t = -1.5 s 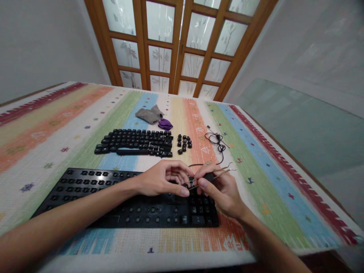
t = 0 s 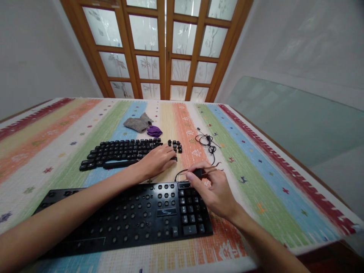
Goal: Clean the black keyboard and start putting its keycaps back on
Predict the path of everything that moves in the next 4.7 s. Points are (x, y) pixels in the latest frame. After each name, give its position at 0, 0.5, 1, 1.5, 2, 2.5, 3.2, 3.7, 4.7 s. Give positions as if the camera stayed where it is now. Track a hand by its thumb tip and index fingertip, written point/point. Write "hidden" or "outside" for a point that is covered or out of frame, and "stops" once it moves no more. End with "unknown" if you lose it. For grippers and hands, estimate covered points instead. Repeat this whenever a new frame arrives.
wire keycap puller with black handle: (198, 174) (197, 177) (197, 178) (196, 196) (199, 224) (198, 228) (182, 195) (195, 187) (199, 188)
black keycap: (175, 231) (175, 231) (175, 231) (175, 231) (175, 231) (175, 231) (176, 211) (177, 194) (178, 193)
left hand: (176, 161)/(175, 161) (176, 161)/(175, 161) (175, 161)/(175, 159) (179, 179)/(179, 178) (178, 196)/(182, 188) (178, 196)/(181, 188) (175, 195)/(180, 192) (176, 217)/(183, 189) (180, 198)/(179, 198)
right hand: (188, 175)/(188, 176) (188, 179)/(187, 178) (188, 180)/(187, 180) (184, 209)/(186, 207) (191, 236)/(190, 231) (188, 239)/(186, 233) (171, 203)/(180, 209) (187, 194)/(186, 192) (193, 192)/(191, 192)

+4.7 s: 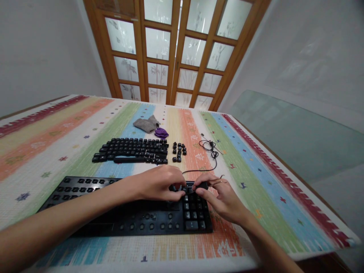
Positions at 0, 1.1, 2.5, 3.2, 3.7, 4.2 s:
wire keycap puller with black handle: (203, 186) (210, 185) (186, 183) (202, 166) (197, 174) (198, 172)
black keycap: (184, 188) (183, 159) stops
black keycap: hidden hidden hidden (189, 178) (181, 177) (180, 173)
left hand: (184, 193)/(183, 194) (183, 161)/(181, 162) (182, 181)/(179, 186) (184, 187)/(189, 178) (184, 188)/(183, 182) (181, 178)/(184, 174)
right hand: (197, 188)/(195, 189) (201, 186)/(200, 188) (181, 189)/(183, 189) (198, 163)/(198, 170) (193, 176)/(187, 179) (194, 173)/(189, 174)

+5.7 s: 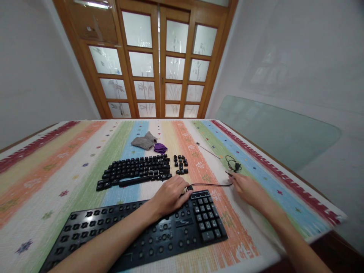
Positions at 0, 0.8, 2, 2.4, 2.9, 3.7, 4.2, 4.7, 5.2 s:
wire keycap puller with black handle: (232, 177) hidden (223, 201) (213, 190) (215, 192) (200, 176) (208, 172) (217, 164) (235, 154)
black coiled keyboard cable: (233, 165) (248, 176) stops
black keycap: (189, 188) (190, 155) stops
black keycap: hidden hidden hidden hidden hidden hidden (204, 186) (214, 176) (212, 174)
left hand: (191, 192)/(188, 191) (192, 158)/(191, 155) (192, 156)/(192, 151) (191, 159)/(191, 159) (194, 193)/(193, 198) (193, 194)/(197, 195) (198, 197)/(201, 184) (209, 178)/(208, 172) (214, 181)/(213, 176)

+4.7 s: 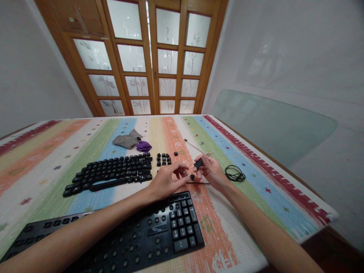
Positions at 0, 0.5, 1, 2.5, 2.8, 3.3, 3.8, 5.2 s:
wire keycap puller with black handle: (198, 163) (219, 151) (223, 150) (197, 181) (196, 184) (188, 184) (195, 172) (204, 163)
black keycap: (192, 177) (196, 174) (187, 157) (179, 153) stops
black keycap: hidden hidden hidden hidden hidden hidden (184, 187) (184, 149)
left hand: (189, 178)/(189, 172) (199, 181)/(199, 175) (187, 160)/(189, 161) (178, 165)/(182, 164) (178, 186)/(182, 188) (178, 186)/(180, 192) (183, 196)/(186, 180) (186, 153)/(186, 153)
right hand: (203, 156)/(196, 161) (227, 140)/(217, 149) (232, 140)/(220, 149) (192, 181)/(194, 185) (188, 193)/(190, 193) (179, 194)/(183, 195) (195, 164)/(192, 171) (204, 156)/(202, 162)

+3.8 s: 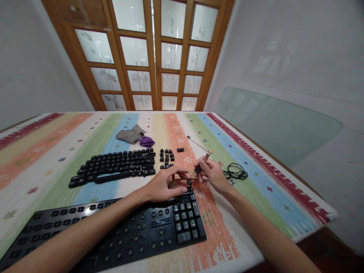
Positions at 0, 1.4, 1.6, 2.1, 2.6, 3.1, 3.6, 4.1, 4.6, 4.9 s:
wire keycap puller with black handle: (198, 168) (208, 160) (201, 166) (203, 175) (203, 181) (198, 168) (206, 164) (205, 164) (208, 160) (210, 158)
black keycap: (189, 182) (186, 146) (184, 146) stops
black keycap: hidden hidden hidden hidden hidden hidden (196, 176) (194, 171) (195, 166) (191, 159)
left hand: (186, 191)/(189, 175) (189, 149)/(189, 149) (186, 149)/(186, 150) (185, 150)/(185, 149) (186, 163)/(186, 165) (192, 173)/(189, 177) (197, 182)/(200, 169) (198, 180)/(198, 176) (194, 170)/(194, 168) (190, 163)/(191, 162)
right hand: (199, 160)/(195, 167) (209, 152)/(206, 158) (200, 161)/(199, 168) (196, 174)/(199, 181) (196, 191)/(198, 193) (190, 172)/(192, 177) (204, 159)/(204, 165) (205, 160)/(203, 165) (203, 158)/(203, 164) (203, 156)/(204, 163)

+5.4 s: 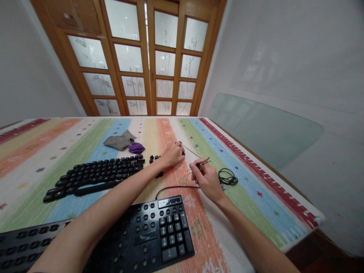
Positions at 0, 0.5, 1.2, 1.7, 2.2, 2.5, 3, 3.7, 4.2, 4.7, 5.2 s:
wire keycap puller with black handle: (198, 166) (196, 167) (180, 199) (170, 198) (182, 183) (180, 185) (183, 180) (182, 201) (184, 202) (178, 213) (179, 186)
black keycap: hidden hidden hidden hidden (167, 196) (166, 197) (165, 176) (170, 159) stops
left hand: (183, 155)/(184, 156) (180, 156)/(179, 155) (162, 191)/(164, 194) (161, 196)/(164, 199) (166, 210)/(174, 184) (171, 206)/(172, 192) (166, 180)/(166, 178) (170, 161)/(171, 162) stops
right hand: (190, 164)/(192, 170) (189, 166)/(191, 171) (167, 213)/(172, 210) (159, 206)/(165, 209) (178, 181)/(180, 186) (179, 182)/(179, 186) (179, 178)/(180, 182) (172, 210)/(178, 213) (174, 213)/(177, 214) (165, 227)/(169, 225) (169, 188)/(174, 199)

